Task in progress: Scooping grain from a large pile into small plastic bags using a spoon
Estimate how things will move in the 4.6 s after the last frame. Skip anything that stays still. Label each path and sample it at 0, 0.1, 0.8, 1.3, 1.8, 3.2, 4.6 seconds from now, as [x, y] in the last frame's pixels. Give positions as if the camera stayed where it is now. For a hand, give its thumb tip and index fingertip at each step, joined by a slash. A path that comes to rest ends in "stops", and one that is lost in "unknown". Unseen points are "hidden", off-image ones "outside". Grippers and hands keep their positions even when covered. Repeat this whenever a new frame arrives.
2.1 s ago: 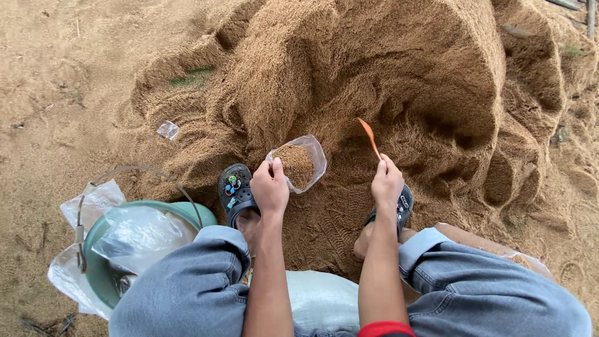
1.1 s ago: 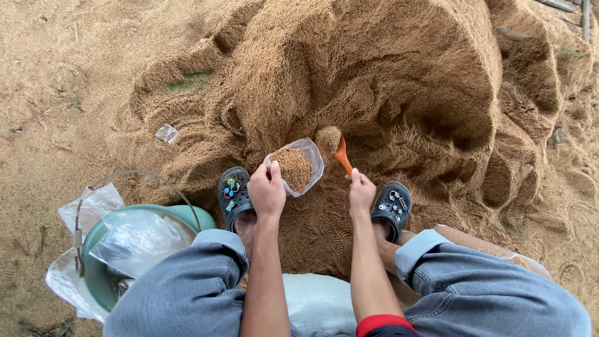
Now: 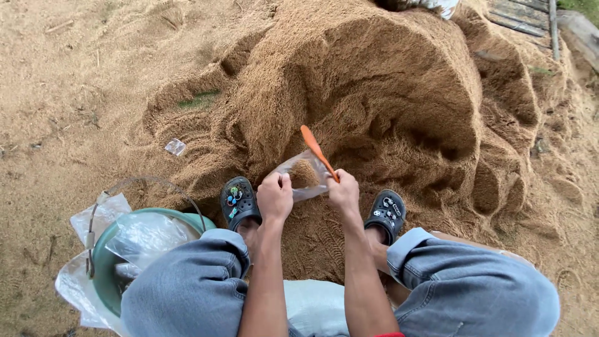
orange plastic spoon: [316, 151] [334, 142] [378, 148] [381, 120] [379, 84] [364, 137] [397, 122]
clear plastic bag of grain: [303, 175] [313, 175] [347, 181] [354, 180] [353, 181] [353, 181] [361, 178]
left hand: [284, 173]/[285, 190] [291, 173]/[291, 191] [325, 188]/[321, 198] [341, 173]/[338, 184] [373, 129]/[362, 131] [330, 159]/[317, 152] [360, 161]/[350, 161]
right hand: [324, 177]/[324, 182] [341, 173]/[337, 179] [372, 172]/[370, 182] [384, 143]/[381, 153] [400, 93]/[401, 102] [375, 137]/[374, 139] [408, 134]/[408, 132]

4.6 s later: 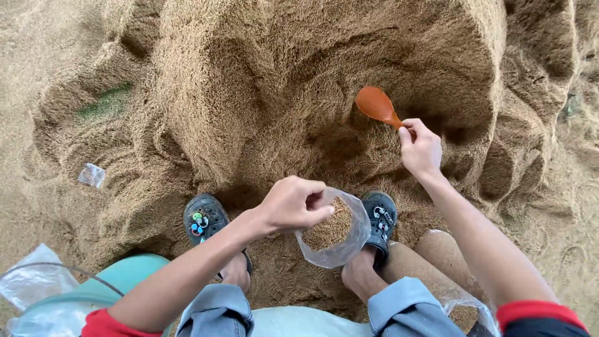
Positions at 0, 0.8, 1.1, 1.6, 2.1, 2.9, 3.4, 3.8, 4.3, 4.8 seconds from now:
orange plastic spoon: [385, 111] [370, 125] [349, 155] [375, 103] [363, 114] [364, 101] [351, 115] [345, 150] [347, 123] [351, 127]
clear plastic bag of grain: [332, 227] [323, 189] [321, 186] [324, 201] [322, 196] [318, 193] [318, 191] [316, 188] [320, 191] [321, 191]
left hand: [329, 210]/[314, 211] [304, 155]/[294, 167] [303, 151]/[291, 164] [305, 167]/[297, 183] [299, 162]/[288, 175] [296, 159]/[285, 174] [294, 158]/[281, 173] [291, 155]/[281, 169] [297, 159]/[288, 174] [297, 159]/[287, 174]
right hand: [399, 130]/[400, 125] [384, 137]/[384, 134] [379, 157]/[379, 147] [392, 113]/[390, 111] [372, 121]/[376, 120] [379, 117]/[380, 112] [361, 123]/[364, 120] [374, 148]/[375, 141] [362, 133]/[359, 132] [359, 137]/[360, 130]

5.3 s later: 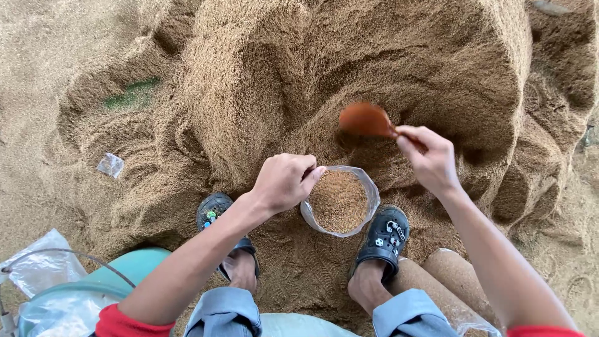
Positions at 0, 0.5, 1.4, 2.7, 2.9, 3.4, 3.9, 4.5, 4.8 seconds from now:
orange plastic spoon: [377, 124] [355, 132] [370, 104] [369, 109] [356, 125] [363, 135] [370, 121] [348, 141] [372, 138]
right hand: [399, 141]/[395, 132] [368, 141]/[365, 135] [389, 122]/[388, 117] [392, 134]/[389, 126] [370, 145]/[363, 138] [381, 146]/[377, 141] [400, 138]/[393, 129] [363, 155]/[362, 150] [389, 148]/[386, 143]

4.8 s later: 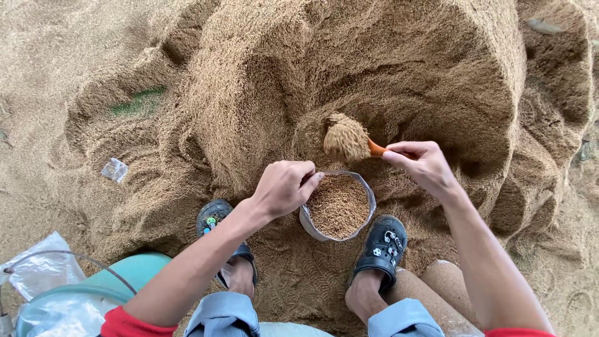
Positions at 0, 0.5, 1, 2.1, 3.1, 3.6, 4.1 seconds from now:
orange plastic spoon: [371, 147] [380, 168] [348, 204] [311, 302] [306, 277] [299, 276] [305, 276]
clear plastic bag of grain: [337, 206] [344, 223] [347, 247] [317, 334] [292, 302] [286, 300] [280, 300]
left hand: [318, 173]/[307, 186] [328, 195]/[317, 206] [326, 253]/[301, 245] [270, 336]/[267, 300] [260, 298]/[260, 301] [257, 298]/[253, 298] [257, 302]/[247, 299]
right hand: [387, 157]/[384, 152] [394, 193]/[400, 189] [377, 230]/[380, 230] [368, 335]/[369, 325] [324, 311]/[326, 311] [314, 305]/[318, 308] [314, 306]/[319, 305]

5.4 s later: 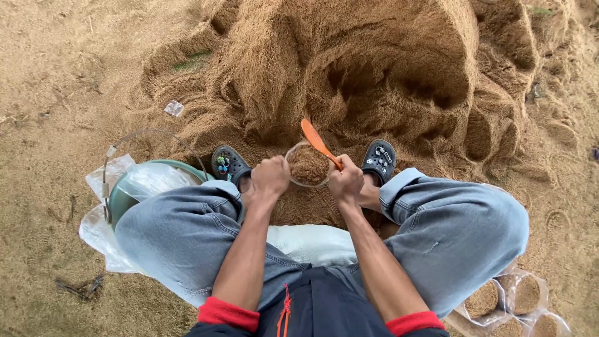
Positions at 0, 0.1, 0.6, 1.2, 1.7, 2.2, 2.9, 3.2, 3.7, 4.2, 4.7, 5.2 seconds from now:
orange plastic spoon: [318, 143] [329, 146] [320, 140] [325, 134] [329, 122] [324, 110] [354, 100] [352, 127] [332, 123] [340, 106] [361, 104] [330, 123]
clear plastic bag of grain: [309, 165] [309, 161] [307, 165] [307, 161] [307, 149] [304, 150] [304, 139] [302, 136] stops
left hand: [285, 162]/[283, 170] [283, 156]/[282, 167] [286, 166]/[285, 173] [288, 164]/[283, 170] [283, 148]/[284, 157] [281, 146]/[281, 157] [281, 138]/[283, 149] [278, 135]/[280, 146] [275, 130]/[281, 141] stops
right hand: [334, 162]/[333, 167] [338, 160]/[336, 168] [331, 161]/[332, 169] [325, 156]/[332, 164] [331, 147]/[334, 155] [328, 137]/[329, 145] [360, 120]/[344, 128] [354, 143]/[350, 144] [337, 129]/[335, 137] [345, 108]/[347, 115] [364, 126]/[363, 120] [336, 134]/[335, 133]

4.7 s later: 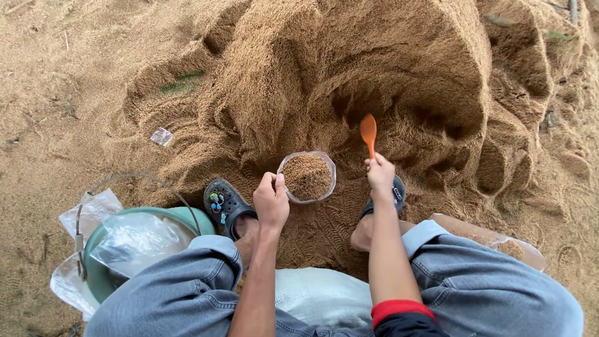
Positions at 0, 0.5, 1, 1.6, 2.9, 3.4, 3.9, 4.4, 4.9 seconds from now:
orange plastic spoon: [370, 137] [335, 155] [343, 146] [361, 150] [328, 148] [343, 151] [338, 152] [344, 127] hidden
right hand: [373, 161]/[372, 153] [342, 167]/[340, 165] [360, 152]/[358, 154] [354, 173]/[358, 163] [355, 156]/[353, 156] [338, 179]/[337, 168] [352, 160]/[347, 167] [370, 145]/[364, 141] [332, 185]/[326, 186]

